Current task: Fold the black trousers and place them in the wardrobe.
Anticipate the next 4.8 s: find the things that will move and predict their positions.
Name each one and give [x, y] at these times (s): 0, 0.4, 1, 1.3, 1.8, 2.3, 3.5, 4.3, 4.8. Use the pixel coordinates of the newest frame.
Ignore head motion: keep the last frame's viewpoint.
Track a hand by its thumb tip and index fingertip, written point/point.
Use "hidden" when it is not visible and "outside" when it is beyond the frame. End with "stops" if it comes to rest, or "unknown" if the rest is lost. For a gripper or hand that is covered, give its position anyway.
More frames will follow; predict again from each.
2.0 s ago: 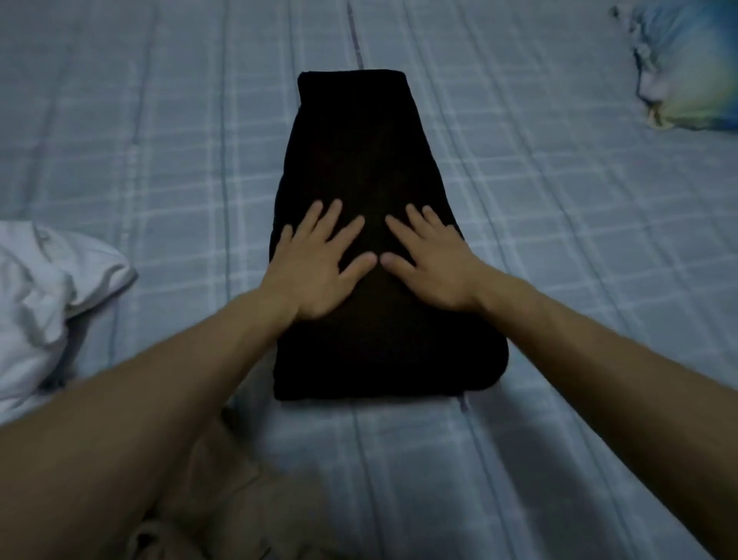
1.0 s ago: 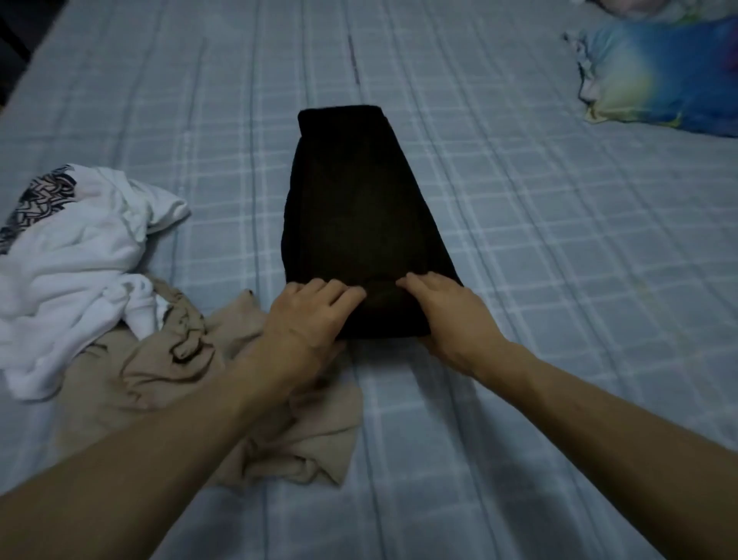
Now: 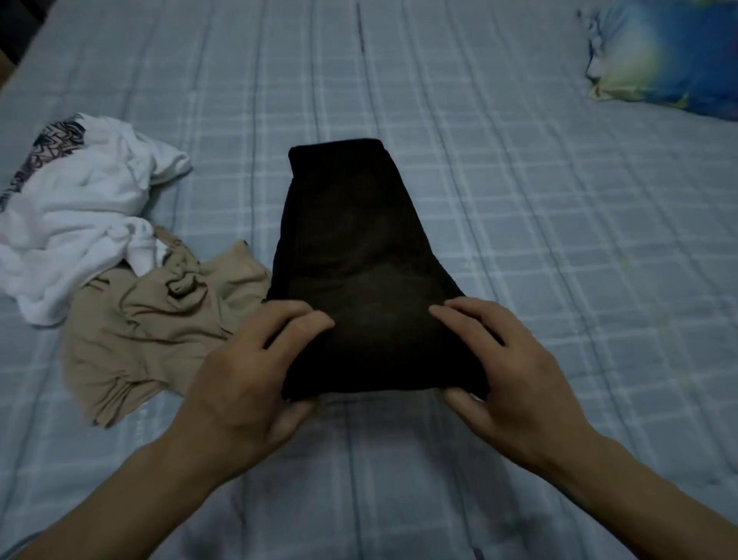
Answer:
black trousers: [363, 271] [355, 172] [326, 182] [336, 174] [336, 174] [336, 174] [349, 143] hidden hidden
left hand: [311, 392]/[331, 316] [299, 206]/[283, 135] [304, 153]/[305, 136] [331, 171]/[325, 140] [327, 176]/[321, 141] [341, 232]/[329, 179] [287, 203]/[325, 146] unknown
right hand: [446, 382]/[436, 307] [428, 187]/[441, 130] [346, 158]/[358, 131] [352, 154]/[363, 136] [345, 167]/[353, 138] [367, 269]/[373, 189] [385, 217]/[377, 151] unknown

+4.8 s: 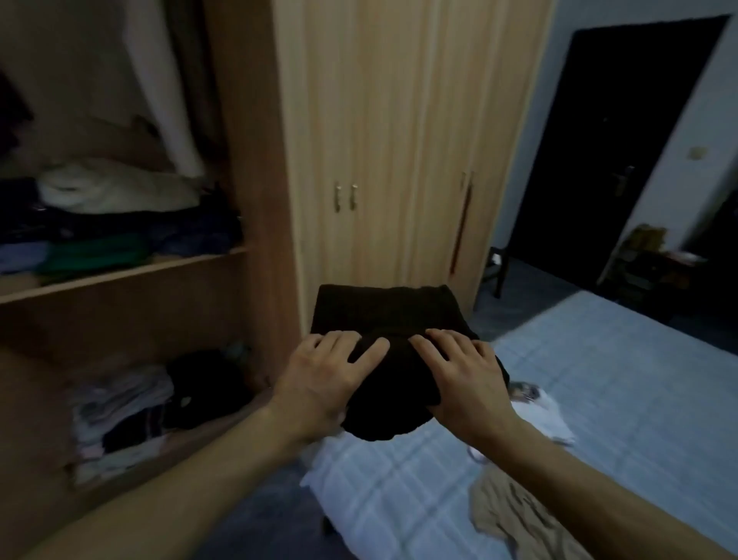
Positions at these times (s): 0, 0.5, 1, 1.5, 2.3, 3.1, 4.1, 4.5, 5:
black trousers: [394, 352] [165, 343] [134, 316] [93, 326] [109, 365] [121, 369] [139, 400] stops
left hand: [347, 414]/[372, 346] [111, 424]/[133, 347] [104, 381]/[107, 323] [65, 384]/[68, 335] [93, 412]/[98, 377] [109, 395]/[111, 374] [135, 409]/[127, 397] [137, 410]/[128, 398] [120, 379]/[113, 374]
right hand: [420, 408]/[414, 341] [207, 386]/[185, 332] [168, 335]/[140, 301] [126, 342]/[97, 312] [128, 370]/[113, 354] [144, 383]/[133, 365] [139, 408]/[141, 393] [141, 410]/[143, 393] [130, 378]/[133, 369]

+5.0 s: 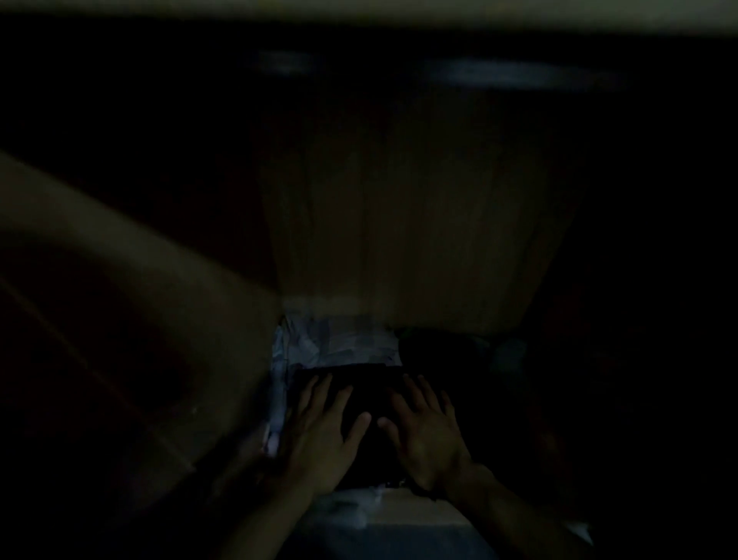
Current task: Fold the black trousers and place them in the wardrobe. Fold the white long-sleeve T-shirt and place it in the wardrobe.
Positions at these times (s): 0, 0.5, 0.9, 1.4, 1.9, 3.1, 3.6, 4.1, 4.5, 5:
left hand: [362, 411]/[348, 380] [349, 413]/[312, 335] unknown
right hand: [382, 417]/[387, 384] [436, 429]/[432, 323] unknown

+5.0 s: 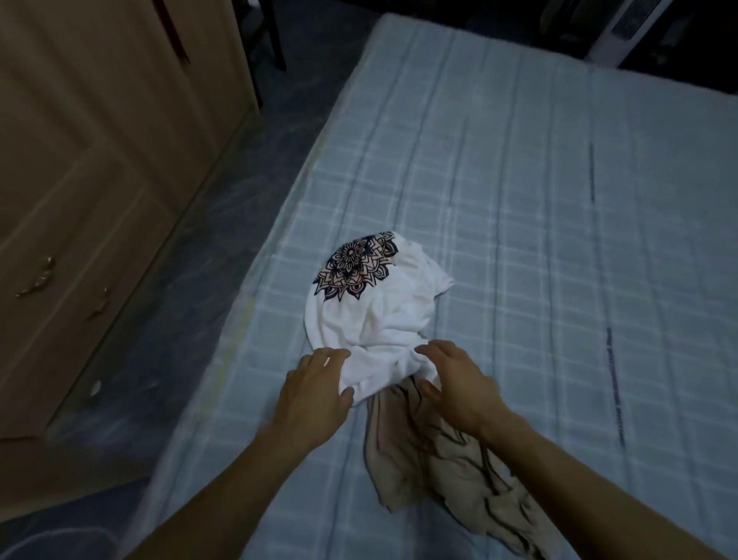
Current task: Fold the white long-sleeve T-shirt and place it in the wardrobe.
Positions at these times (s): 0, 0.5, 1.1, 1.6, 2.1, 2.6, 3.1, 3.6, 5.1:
white long-sleeve T-shirt with mandala print: [371, 306] [374, 306] [380, 296] [440, 310] outside outside [646, 501] [492, 432] [503, 362]
left hand: [351, 385]/[347, 351] [366, 397]/[364, 373] [441, 352]/[430, 330] [584, 289]/[590, 292] unknown
right hand: [419, 379]/[418, 346] [427, 358]/[434, 353] [485, 319]/[482, 323] outside unknown

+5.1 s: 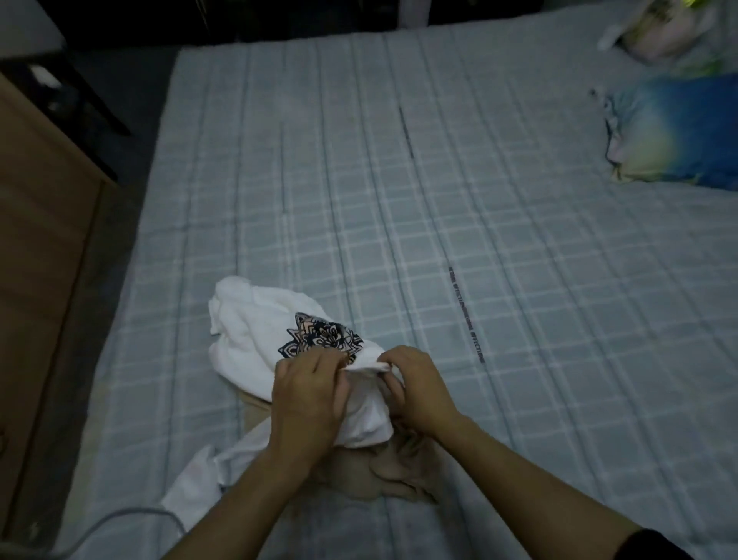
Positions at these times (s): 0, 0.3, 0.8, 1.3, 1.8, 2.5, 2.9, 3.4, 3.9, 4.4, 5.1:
white long-sleeve T-shirt with mandala print: [306, 352] [298, 399] [316, 544] hidden hidden hidden [523, 512] hidden hidden hidden outside
left hand: [342, 376]/[343, 371] [277, 300]/[280, 299] unknown
right hand: [383, 371]/[382, 373] [375, 291]/[369, 299] unknown

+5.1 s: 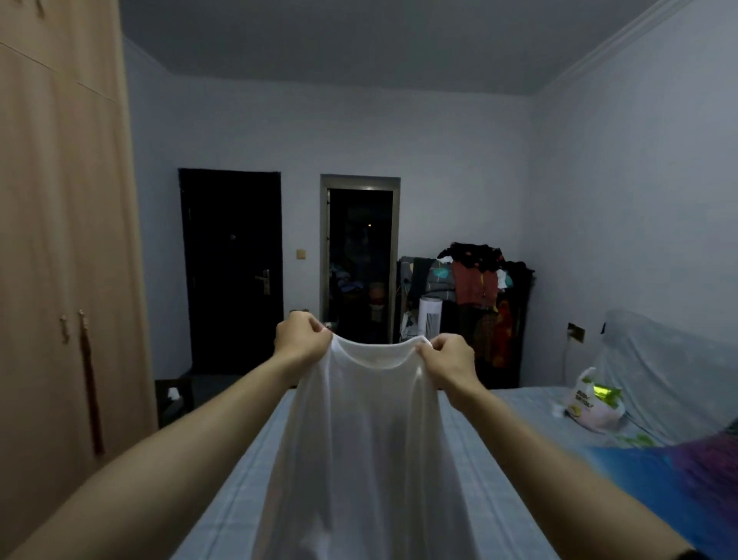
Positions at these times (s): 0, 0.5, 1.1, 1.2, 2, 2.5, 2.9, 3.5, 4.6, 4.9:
white long-sleeve T-shirt with mandala print: [369, 456] [372, 493] [403, 539] [410, 538] [401, 549] outside outside outside outside outside
left hand: [323, 332]/[326, 339] [377, 361]/[386, 370] [386, 459]/[391, 403] [388, 447]/[390, 420] [404, 426]/[409, 416] [393, 427]/[394, 416] [368, 429]/[370, 417] [350, 433]/[354, 421] [343, 425]/[341, 413] [308, 443]/[311, 436]
right hand: [420, 342]/[424, 359] [375, 377]/[381, 377] [405, 418]/[394, 416] [416, 413]/[404, 408] [443, 433]/[443, 406] [437, 517]/[434, 502] [412, 523]/[422, 498] [413, 522]/[412, 527] outside [454, 513]/[454, 521]

